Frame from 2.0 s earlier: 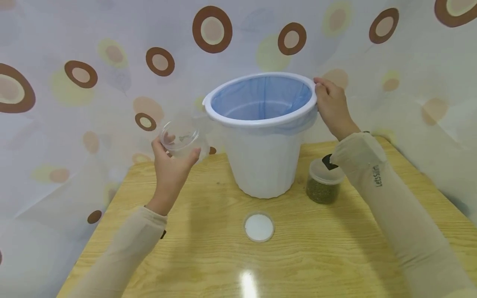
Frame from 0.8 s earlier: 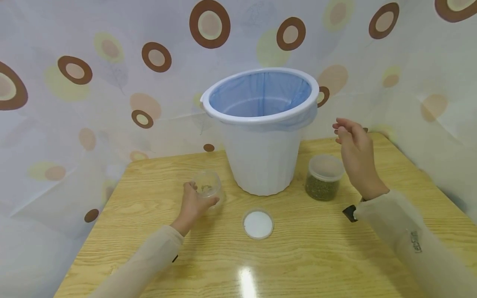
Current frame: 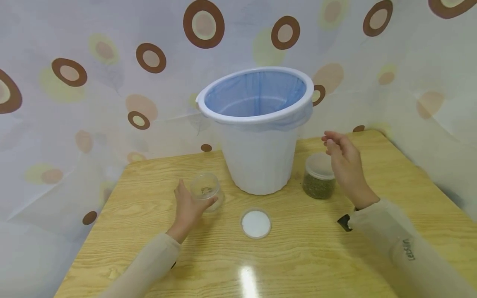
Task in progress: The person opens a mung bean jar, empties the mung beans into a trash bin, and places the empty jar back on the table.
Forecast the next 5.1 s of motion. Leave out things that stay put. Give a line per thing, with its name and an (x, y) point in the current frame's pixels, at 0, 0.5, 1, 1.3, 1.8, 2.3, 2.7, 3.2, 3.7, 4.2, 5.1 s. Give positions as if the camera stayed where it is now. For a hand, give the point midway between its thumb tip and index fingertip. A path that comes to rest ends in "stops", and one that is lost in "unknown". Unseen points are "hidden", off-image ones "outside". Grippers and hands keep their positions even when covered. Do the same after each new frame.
clear jar filled with mung beans: (320, 180) (320, 180) (320, 180) (320, 179) (319, 179) (317, 178) (314, 178) (310, 183) (296, 185) (275, 183) (268, 186)
translucent round screw lid: (322, 165) (322, 165) (322, 165) (322, 165) (322, 165) (320, 165) (317, 167) (312, 172) (300, 174) (281, 173) (273, 176)
left hand: (207, 186) (262, 197) (312, 182) (323, 175) (325, 174) (323, 175) (320, 178) (314, 181) (300, 183) (282, 182) (272, 187)
right hand: (329, 135) (331, 141) (330, 146) (330, 147) (328, 148) (326, 148) (323, 148) (321, 145) (317, 146) (296, 160) (274, 173)

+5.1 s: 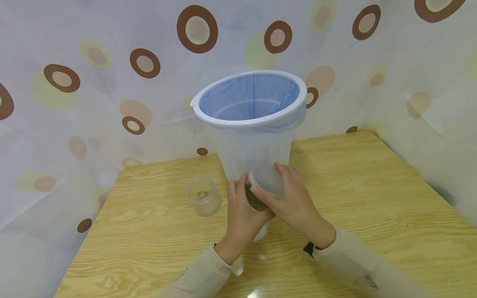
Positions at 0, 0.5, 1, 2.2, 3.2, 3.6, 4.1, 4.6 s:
clear jar filled with mung beans: (263, 188) (259, 191) (258, 193) stops
translucent round screw lid: (268, 177) (265, 181) (263, 183) stops
left hand: (268, 188) (266, 189) (265, 193) (263, 194) stops

